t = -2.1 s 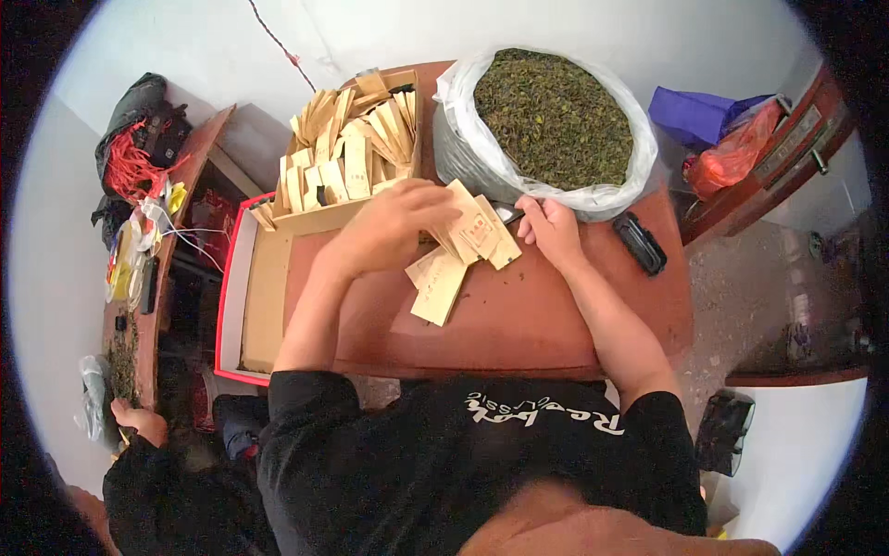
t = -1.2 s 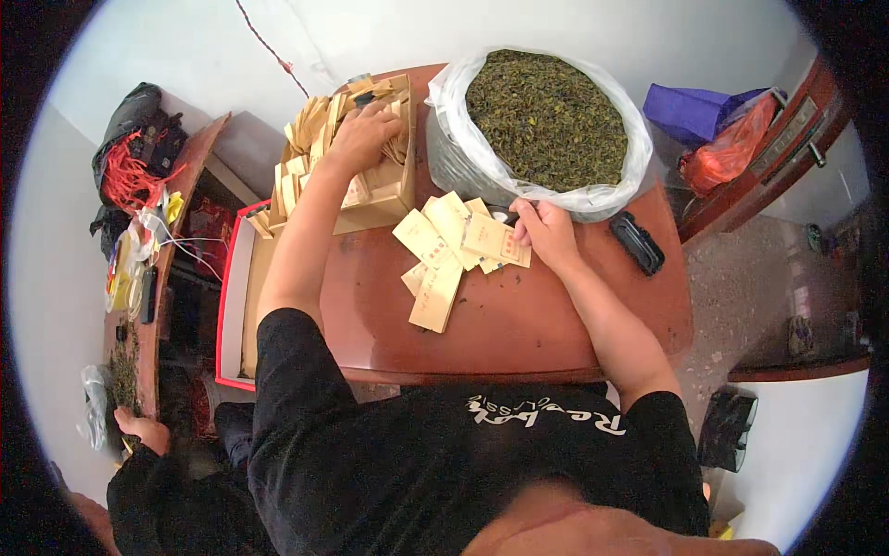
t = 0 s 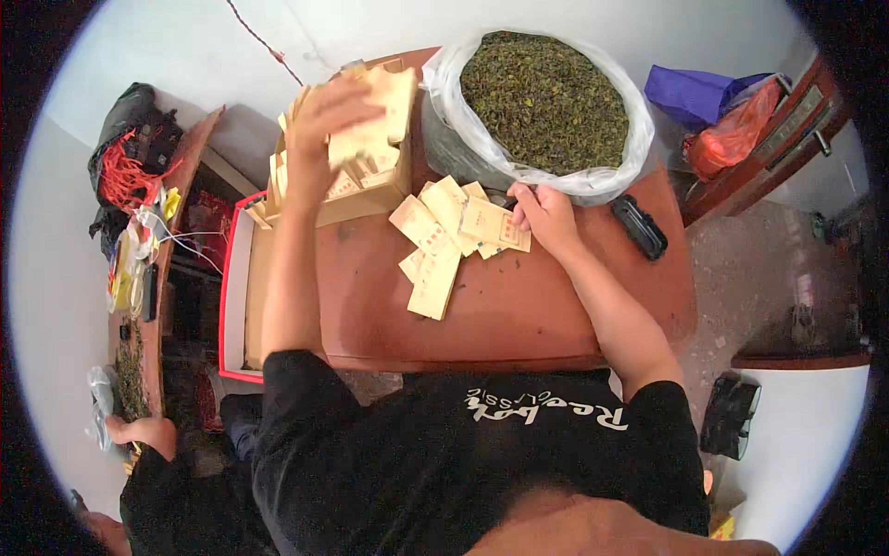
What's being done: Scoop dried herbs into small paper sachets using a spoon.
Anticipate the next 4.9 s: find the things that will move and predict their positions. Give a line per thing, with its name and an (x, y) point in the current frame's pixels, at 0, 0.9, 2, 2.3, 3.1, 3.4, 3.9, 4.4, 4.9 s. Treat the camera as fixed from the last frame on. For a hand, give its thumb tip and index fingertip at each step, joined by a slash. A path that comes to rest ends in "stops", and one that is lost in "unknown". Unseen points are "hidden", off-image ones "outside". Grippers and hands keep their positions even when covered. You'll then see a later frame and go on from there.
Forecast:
metal spoon: (508, 203) (532, 200) (535, 191) (547, 140) (481, 140) (483, 160) (499, 150) (494, 167) (485, 168)
thick bunch of kraft paper sachets: (369, 120) (487, 291) stops
kraft paper sachet with foil lining: hidden hidden (532, 269) (454, 178) (448, 180) (465, 184) (467, 170) (477, 180) (473, 185)
left hand: (370, 135)/(381, 114) (432, 278)/(455, 260) (509, 294)/(535, 235) (468, 205)/(443, 149) (460, 200)/(423, 156) (473, 208)/(442, 159) (472, 198)/(452, 149) (477, 206)/(464, 161) (478, 207)/(462, 166)
right hand: (516, 186)/(509, 197) (548, 196)/(540, 191) (565, 185)/(556, 185) (592, 135)/(570, 134) (509, 131)/(499, 129) (497, 134)/(492, 146) (516, 119)/(506, 132) (506, 130)/(500, 150) (501, 134)/(496, 154)

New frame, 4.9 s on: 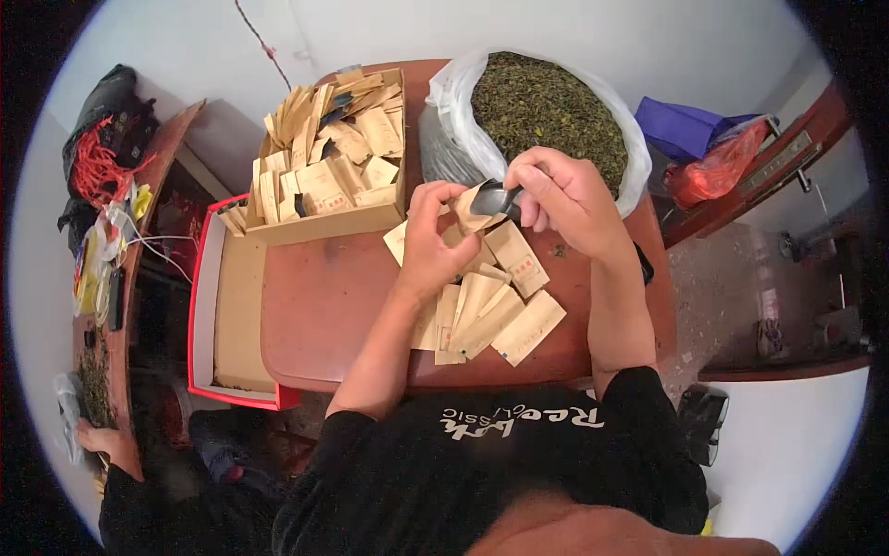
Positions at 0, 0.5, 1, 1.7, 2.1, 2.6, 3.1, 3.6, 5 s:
metal spoon: (501, 199) (581, 174) (541, 167) (569, 159) (551, 168) (514, 194) (582, 173) (548, 171) (539, 170)
kraft paper sachet with foil lining: (475, 210) (475, 207) (483, 191) (485, 195) (484, 196) (488, 208) stops
left hand: (479, 232)/(466, 191) (476, 231)/(463, 196) (494, 213)/(475, 180) (490, 220)/(472, 183) stops
right hand: (524, 166)/(512, 185) (592, 138)/(590, 160) (568, 137)/(558, 149) (582, 139)/(580, 145) (579, 145)/(565, 150) (534, 167)/(524, 184) (606, 141)/(595, 156) (569, 140)/(560, 153) (565, 151)/(553, 153)

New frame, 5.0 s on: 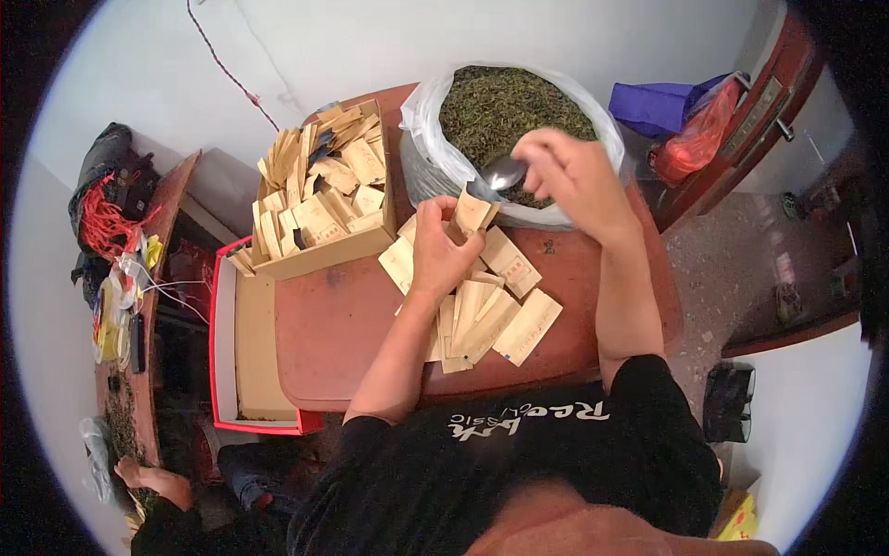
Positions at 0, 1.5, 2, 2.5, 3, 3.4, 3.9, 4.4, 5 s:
metal spoon: (510, 172) (541, 161) (547, 153) (510, 174) (505, 187) (557, 184) (523, 175) (542, 159) (503, 177)
right hand: (530, 149)/(521, 153) (555, 138)/(545, 149) (561, 127)/(551, 138) (525, 145)/(516, 161) (515, 170)/(514, 169) (564, 142)/(564, 165) (538, 144)/(531, 156) (560, 125)/(550, 140) (517, 158)/(515, 169)

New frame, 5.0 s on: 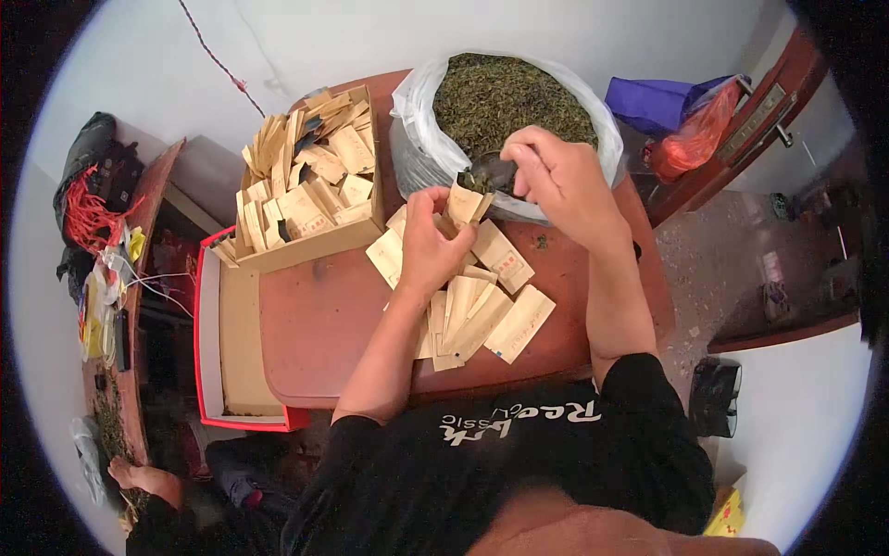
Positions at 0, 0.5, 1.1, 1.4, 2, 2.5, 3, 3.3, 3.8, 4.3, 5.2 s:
metal spoon: (500, 170) (526, 143) (636, 174) (632, 184) (630, 204) (621, 204) (621, 202) (611, 204) (556, 218) (536, 228) (562, 216)
kraft paper sachet with foil lining: (467, 202) (461, 206) (226, 307) (184, 325) (201, 271) (207, 255) stops
kraft paper sachet with foil lining: hidden hidden hidden hidden hidden hidden hidden hidden hidden (507, 302) (544, 294)
left hand: (472, 225)/(449, 196) (475, 222)/(453, 192) (313, 271)/(284, 245) (231, 300)/(217, 296) (229, 260)/(218, 266) (229, 252)/(215, 254) (228, 258)/(229, 253) (199, 248)/(187, 244) (473, 359)/(477, 321) (482, 332)/(482, 283) (523, 318)/(533, 271)
right hand: (515, 150)/(512, 161) (565, 121)/(550, 127) (664, 187)/(651, 179) (659, 200)/(645, 196) (664, 217)/(644, 211) (653, 205)/(637, 205) (649, 214)/(638, 207) (646, 212)/(630, 205) (609, 216)/(587, 213) (589, 216)/(568, 218) (606, 211)/(584, 211)

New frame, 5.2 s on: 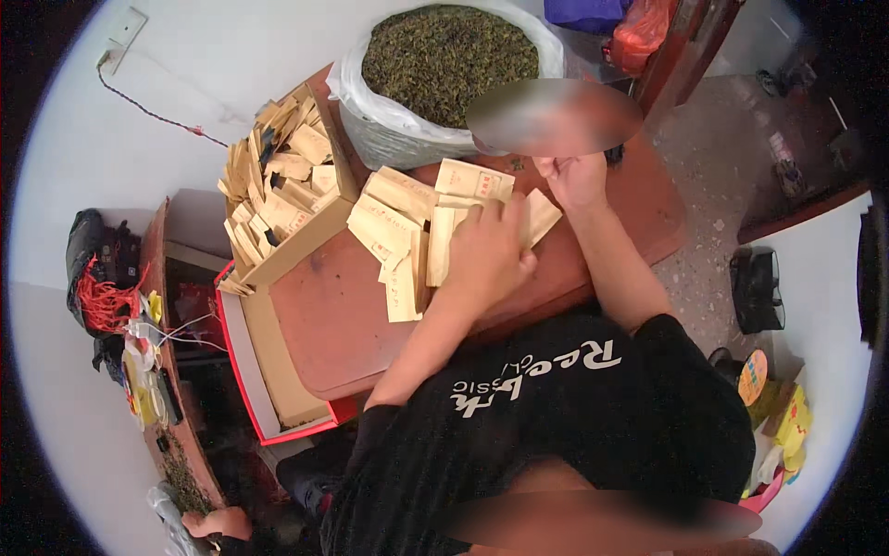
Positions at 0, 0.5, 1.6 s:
metal spoon: (516, 130) (526, 115) (479, 165)
kraft paper sachet with foil lining: (536, 217) (448, 167) (456, 182)
left hand: (522, 247)/(516, 196) (460, 194)/(417, 143) (459, 189)/(429, 158)
right hand: (567, 113)/(544, 120) (592, 98)/(562, 100) (501, 142)/(493, 148)

